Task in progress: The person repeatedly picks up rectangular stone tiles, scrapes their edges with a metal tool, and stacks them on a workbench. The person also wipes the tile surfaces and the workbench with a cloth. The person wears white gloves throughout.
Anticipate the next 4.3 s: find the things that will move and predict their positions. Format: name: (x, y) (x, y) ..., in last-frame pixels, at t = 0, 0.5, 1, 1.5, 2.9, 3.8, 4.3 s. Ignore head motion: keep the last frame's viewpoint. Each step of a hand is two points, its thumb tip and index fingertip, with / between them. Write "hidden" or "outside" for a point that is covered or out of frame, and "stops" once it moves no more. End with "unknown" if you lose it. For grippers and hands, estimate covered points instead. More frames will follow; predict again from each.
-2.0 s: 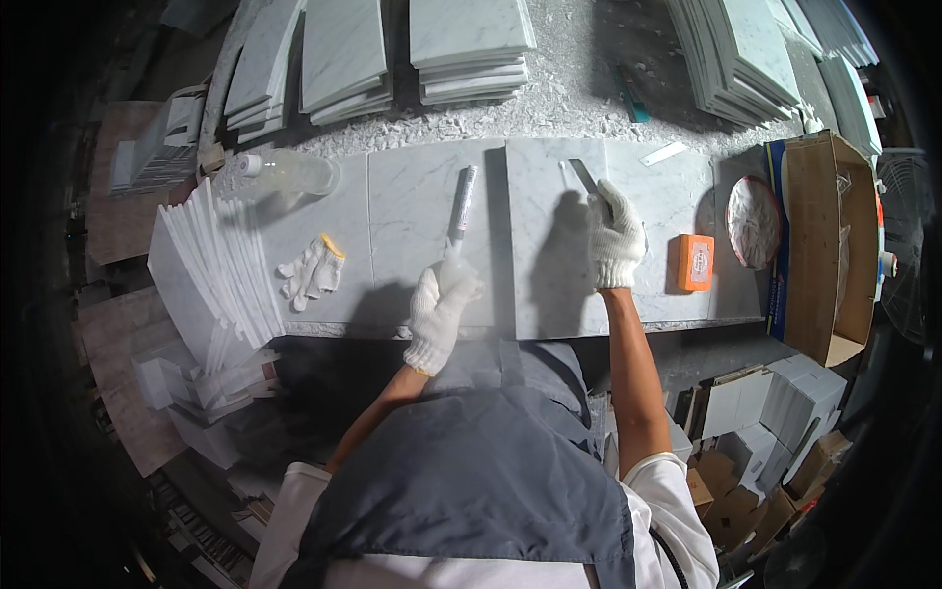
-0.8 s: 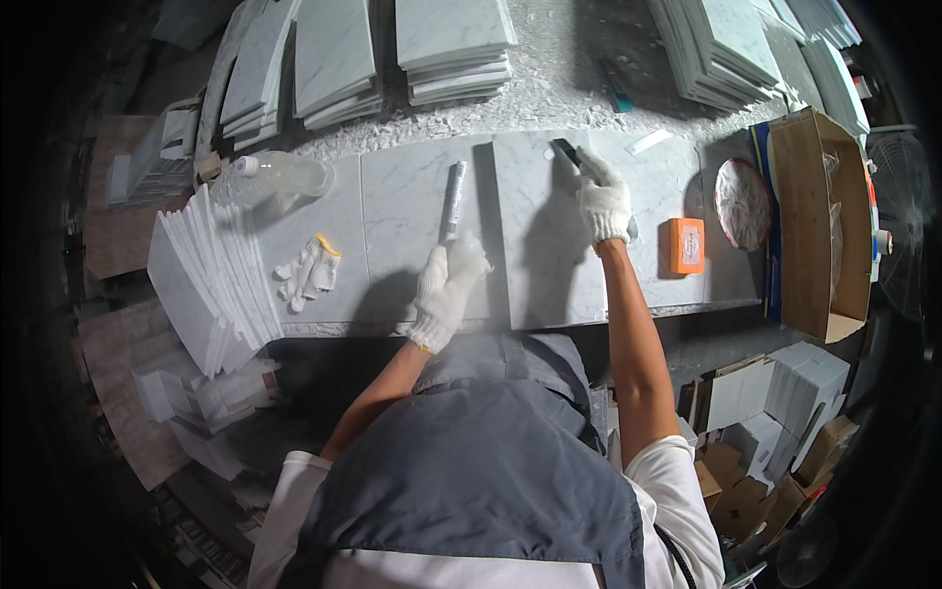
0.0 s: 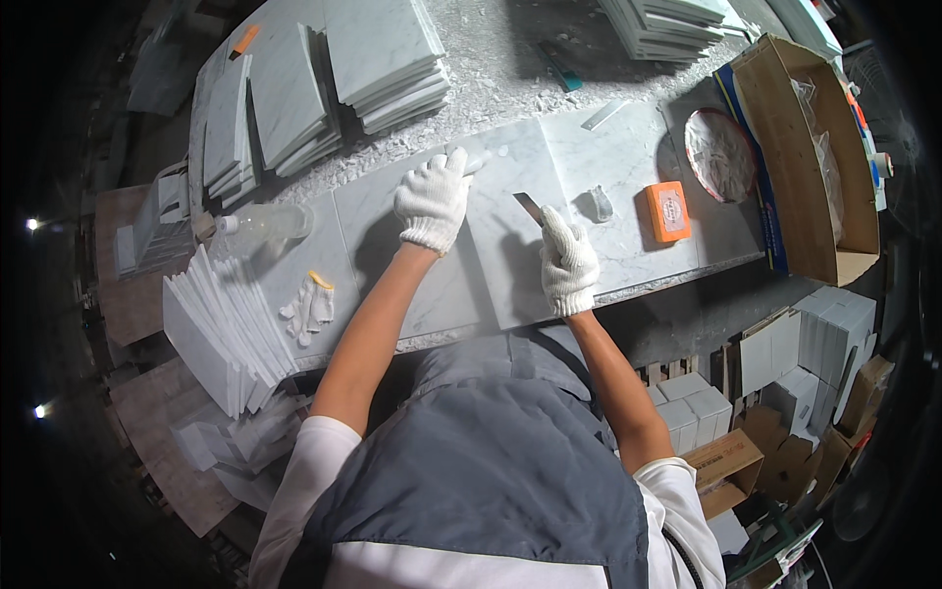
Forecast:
small translucent glue bottle: (464, 168) (469, 166) (470, 165) (469, 166) (368, 222) stops
long steel scraper blade: (530, 208) (527, 208) (528, 208) (529, 207) (636, 238) (658, 270) (607, 280)
left hand: (467, 183)/(455, 165) (466, 178)/(454, 164) (465, 178)/(454, 165) (465, 178)/(454, 166) (388, 224)/(360, 216) (582, 297)/(581, 243) (571, 328)/(582, 282)
right hand: (549, 239)/(545, 212) (548, 234)/(545, 210) (546, 236)/(544, 212) (546, 235)/(545, 210) (636, 272)/(634, 248) (658, 294)/(650, 286) (624, 299)/(619, 285)

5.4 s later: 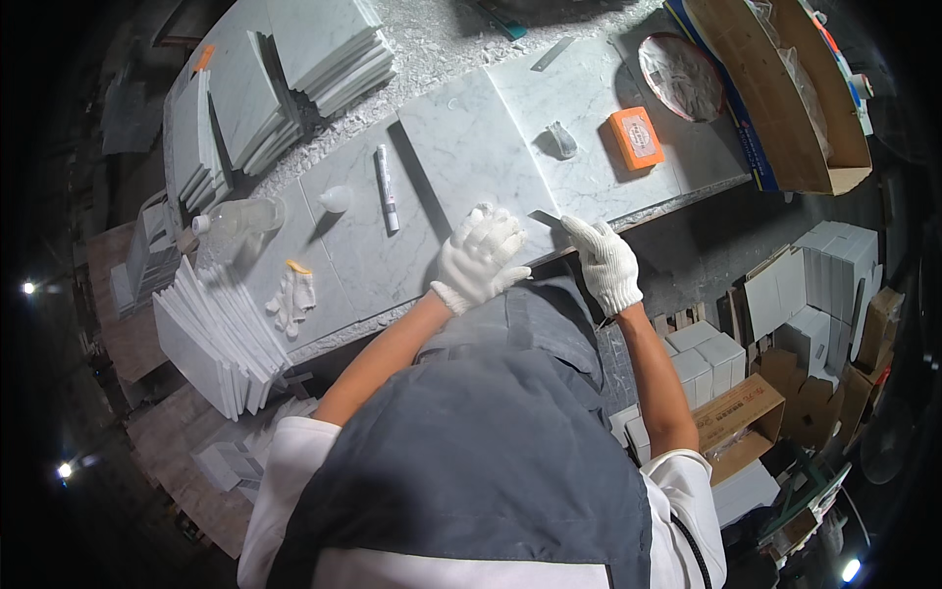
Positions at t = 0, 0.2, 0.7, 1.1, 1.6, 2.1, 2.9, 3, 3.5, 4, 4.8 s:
long steel scraper blade: (548, 219) (543, 215) (550, 221) (547, 221) (547, 224) (623, 231) (647, 191) (635, 178) (510, 102) (463, 90) (457, 104)
left hand: (523, 271)/(520, 235) (522, 270)/(521, 235) (524, 265)/(521, 232) (518, 267)/(518, 234) (520, 266)/(518, 234) (544, 277)/(551, 239) (460, 136)/(441, 97) (459, 141)/(440, 102) (505, 179)/(485, 144) (509, 200)/(493, 170) (508, 194)/(497, 167)
right hand: (579, 237)/(564, 219) (579, 232)/(563, 215) (579, 243)/(567, 222) (578, 244)/(565, 221) (576, 248)/(564, 228) (629, 260)/(634, 238) (639, 217)/(630, 212) (629, 201)/(621, 195) (526, 128)/(527, 108) (489, 109)/(474, 90) (485, 112)/(463, 97)

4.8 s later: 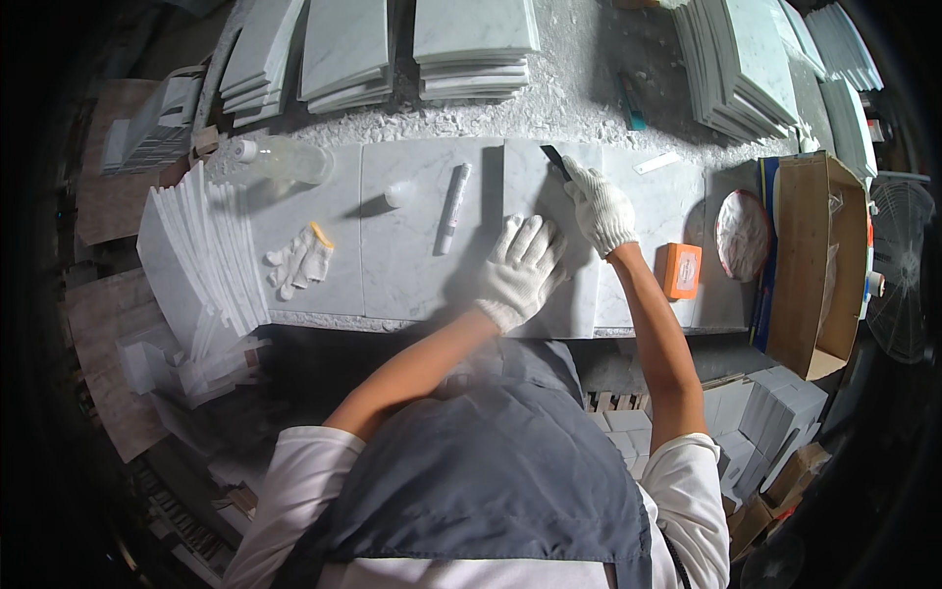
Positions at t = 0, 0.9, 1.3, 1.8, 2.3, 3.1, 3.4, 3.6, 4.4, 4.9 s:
long steel scraper blade: (555, 161) (553, 156) (553, 149) (666, 203) (644, 292) (566, 241) (582, 251) (576, 249) (579, 248) (575, 261)
short dark scraper blade: hidden hidden hidden hidden hidden hidden hidden hidden (564, 254) (593, 249)
left hand: (563, 271)/(563, 239) (558, 273)/(557, 241) (558, 271)/(557, 240) (525, 181)/(550, 166) (530, 177)/(525, 137) (565, 273)/(562, 278) (571, 279)/(565, 284) stops
right hand: (575, 183)/(564, 158) (584, 176)/(565, 152) (587, 173)/(565, 148) (659, 241)/(667, 216) (634, 309)/(650, 287) (730, 290)/(746, 281) (718, 235)/(734, 214) (739, 231)/(740, 225) (587, 280)/(582, 258) (598, 273)/(587, 251)

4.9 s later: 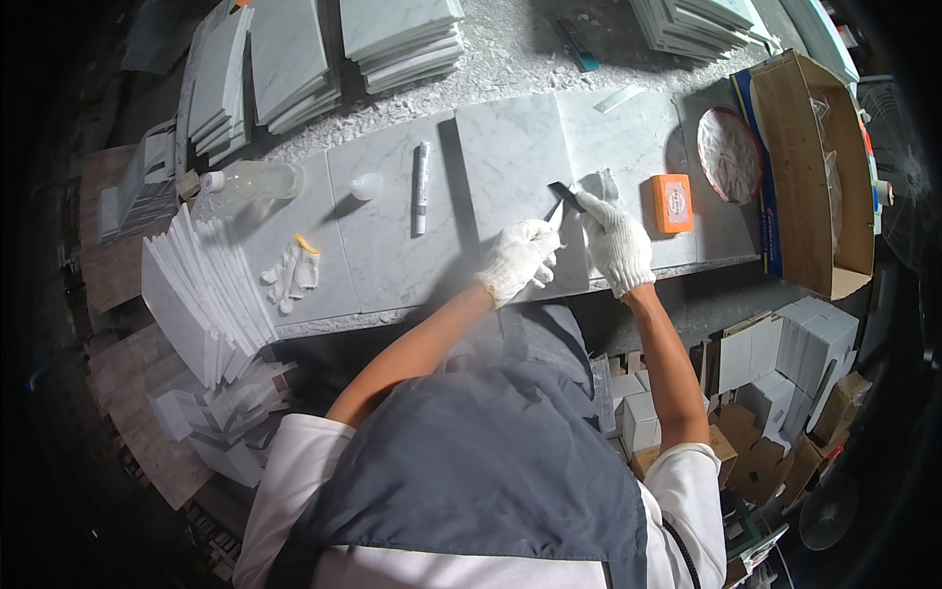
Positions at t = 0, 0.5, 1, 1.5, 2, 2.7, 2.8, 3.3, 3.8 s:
long steel scraper blade: (556, 215) (557, 217) (556, 215) (556, 218) (549, 222) (541, 206) (551, 213) (539, 191) (583, 230)
short dark scraper blade: (565, 196) (567, 201) (571, 200) (569, 203) (564, 212) (587, 212) (599, 211) (721, 189) hidden
left hand: (552, 236)/(555, 243) (554, 236)/(555, 240) (553, 235)/(556, 244) (556, 233)/(556, 243) (531, 230)/(530, 226) (532, 227)/(528, 219) (549, 242)/(549, 234) (513, 221)/(509, 213) (557, 252)/(564, 254)
right hand: (576, 219)/(559, 199) (581, 221)/(570, 204) (583, 225)/(570, 208) (582, 228)/(575, 208) (589, 240)/(577, 217) (591, 245)/(599, 215) (603, 245)/(612, 216) (729, 214)/(734, 203) (758, 196)/(781, 185)

